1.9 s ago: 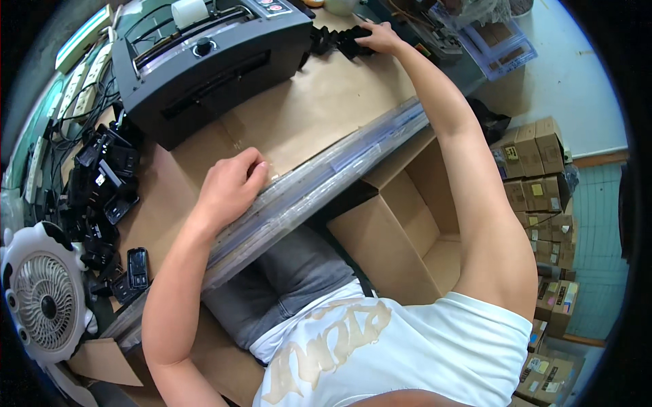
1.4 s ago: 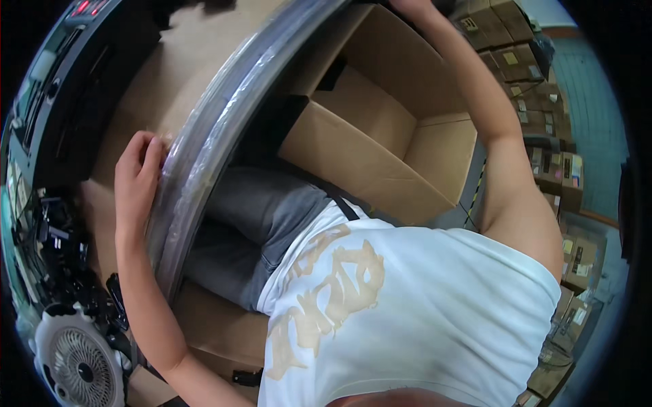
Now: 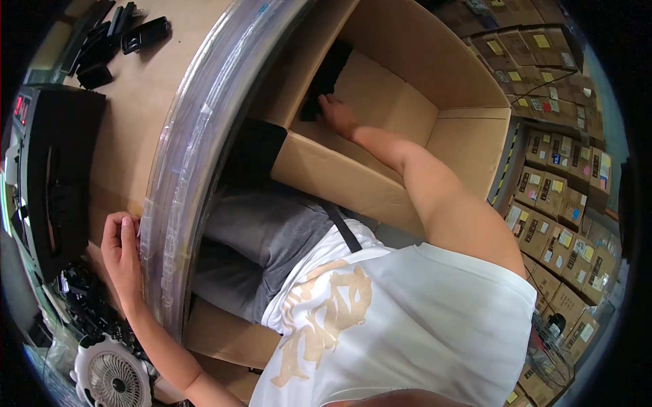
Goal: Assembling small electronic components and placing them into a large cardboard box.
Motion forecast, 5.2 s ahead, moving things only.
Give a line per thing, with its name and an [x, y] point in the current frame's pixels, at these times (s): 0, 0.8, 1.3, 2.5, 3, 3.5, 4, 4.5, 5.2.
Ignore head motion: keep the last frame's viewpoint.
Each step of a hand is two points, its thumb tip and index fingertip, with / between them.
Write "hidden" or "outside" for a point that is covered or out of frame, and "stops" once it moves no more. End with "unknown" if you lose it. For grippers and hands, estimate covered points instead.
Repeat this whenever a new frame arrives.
second stack of black chargers: [107, 43] [107, 43] [107, 43] [153, 6] [150, 5] outside [157, 3] outside [136, 25]
left hand: [128, 218]/[136, 221] [129, 215]/[138, 218] [137, 212]/[145, 215] [142, 202]/[151, 199] [143, 203]/[151, 200] [141, 203]/[151, 200] [143, 202]/[151, 199] [145, 207]/[151, 206] [147, 208]/[152, 208]
right hand: [322, 116]/[323, 105] [312, 113]/[310, 109] [345, 40]/[354, 47] outside outside [162, 1]/outside [137, 11]/outside outside [99, 50]/[96, 37]

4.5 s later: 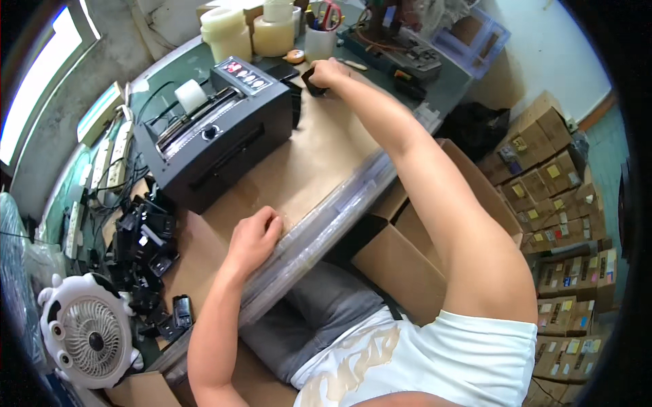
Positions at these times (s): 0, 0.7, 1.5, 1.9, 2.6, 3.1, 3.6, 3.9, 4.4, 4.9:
second stack of black chargers: [313, 82] [298, 99] [337, 121] [340, 128] [351, 139] [353, 137] [349, 137] [353, 136] [363, 119] [450, 209]
right hand: [315, 75]/[320, 70] [276, 96]/[271, 83] [329, 113]/[327, 99] [337, 124]/[334, 111] [346, 145]/[338, 120] [359, 147]/[335, 120] [354, 144]/[334, 123] [348, 145]/[339, 126] [351, 127]/[343, 112] [450, 214]/[441, 195]

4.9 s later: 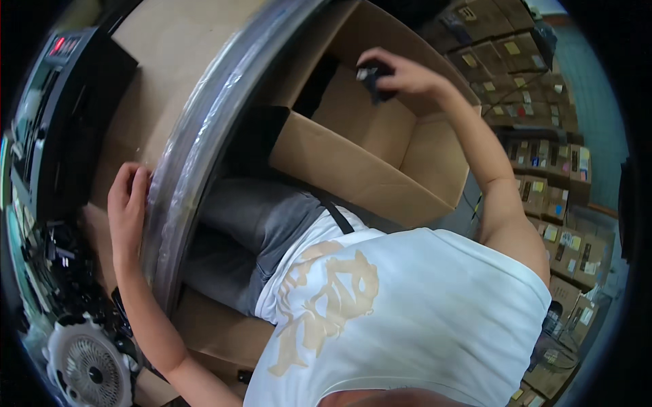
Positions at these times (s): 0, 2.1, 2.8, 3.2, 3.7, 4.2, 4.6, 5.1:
second stack of black chargers: [376, 80] [342, 117] [299, 124] [297, 122] [296, 121] [298, 126] stops
left hand: [142, 170]/[148, 176] [125, 190]/[132, 195] stops
right hand: [378, 87]/[361, 65] [346, 130]/[345, 113] [300, 140]/[293, 125] [296, 134]/[291, 123] [295, 133]/[289, 121] [300, 143]/[293, 125] [304, 144]/[293, 127] [304, 145]/[290, 130]

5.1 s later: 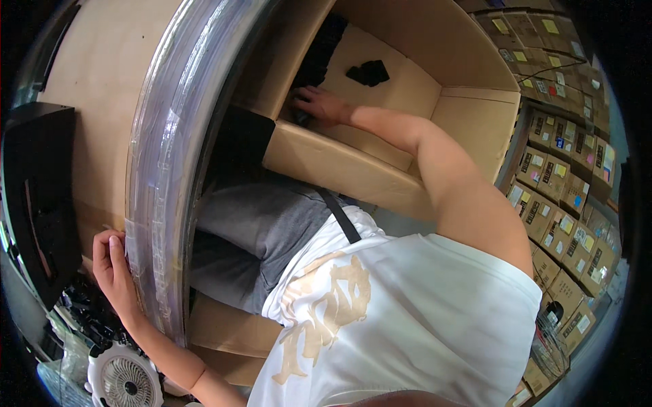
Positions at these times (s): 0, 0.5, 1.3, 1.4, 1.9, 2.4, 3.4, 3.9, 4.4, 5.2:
small bunch of black chargers: [368, 73] [368, 73] [364, 72] [357, 73] [365, 74] [360, 73] [350, 36] [362, 39] [354, 38] [352, 37]
right hand: [310, 118]/[293, 102] [302, 106]/[297, 82] [370, 69]/[377, 55] [360, 77]/[362, 64] [326, 107]/[328, 99] [357, 82]/[357, 65] [347, 48]/[360, 33] [361, 50]/[365, 40] [348, 52]/[358, 49] [340, 87]/[346, 89]

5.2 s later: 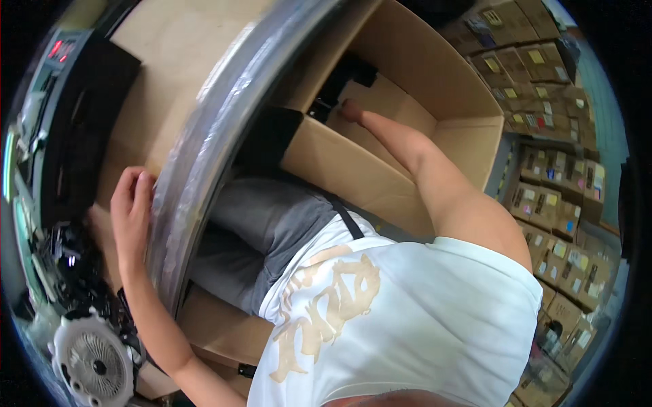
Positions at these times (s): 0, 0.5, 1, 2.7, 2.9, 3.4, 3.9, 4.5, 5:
black battery charger with plug prongs: hidden [135, 278] [135, 278] [98, 200] [108, 193] [114, 204] [91, 202] [130, 188] [130, 185]
left hand: [146, 175]/[154, 179] outside outside outside outside unknown
right hand: [350, 118]/[354, 122] [320, 48]/[323, 52] [131, 257]/[111, 286] [109, 219]/[106, 213] [117, 211]/[115, 202] [103, 210]/[100, 208] [88, 214]/[81, 208] [93, 33]/[91, 25] [105, 76]/[112, 83]

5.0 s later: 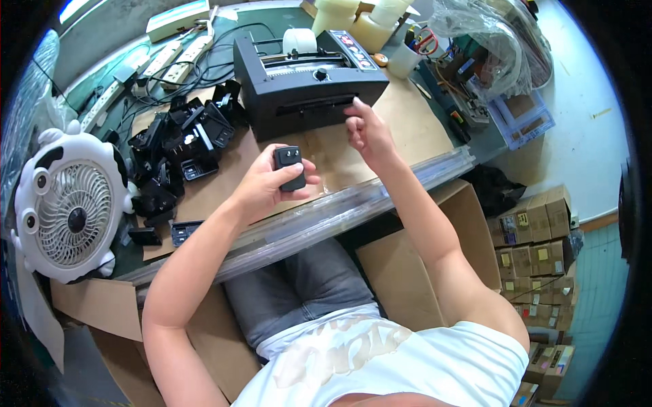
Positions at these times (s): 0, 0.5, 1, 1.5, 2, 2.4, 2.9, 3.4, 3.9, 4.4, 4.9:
black battery charger with plug prongs: [289, 168] [276, 161] [281, 160] [281, 161] [280, 159] [281, 157] [283, 157] [273, 162] [272, 160] [376, 134] [417, 106]
piece of clear protective film: hidden [300, 143] [288, 171] [289, 170] [286, 170] [286, 167] [288, 169] hidden hidden hidden hidden
left hand: [298, 172]/[294, 152] [287, 171]/[289, 138] [280, 185]/[293, 135] [282, 182]/[291, 138] [288, 179]/[287, 139] [287, 179]/[286, 137] [292, 182]/[288, 136] [281, 160]/[281, 142] [268, 149]/[272, 137] [300, 192]/[307, 182] [545, 272]/[541, 265]
right hand: [359, 105]/[354, 112] [308, 127]/[311, 131] [296, 162]/[301, 162] [294, 162]/[299, 161] [291, 164]/[297, 159] [289, 159]/[286, 132] [289, 164]/[272, 153] [280, 179]/[270, 167] [300, 183]/[299, 153] [384, 145]/[383, 142] [418, 111]/[423, 111]

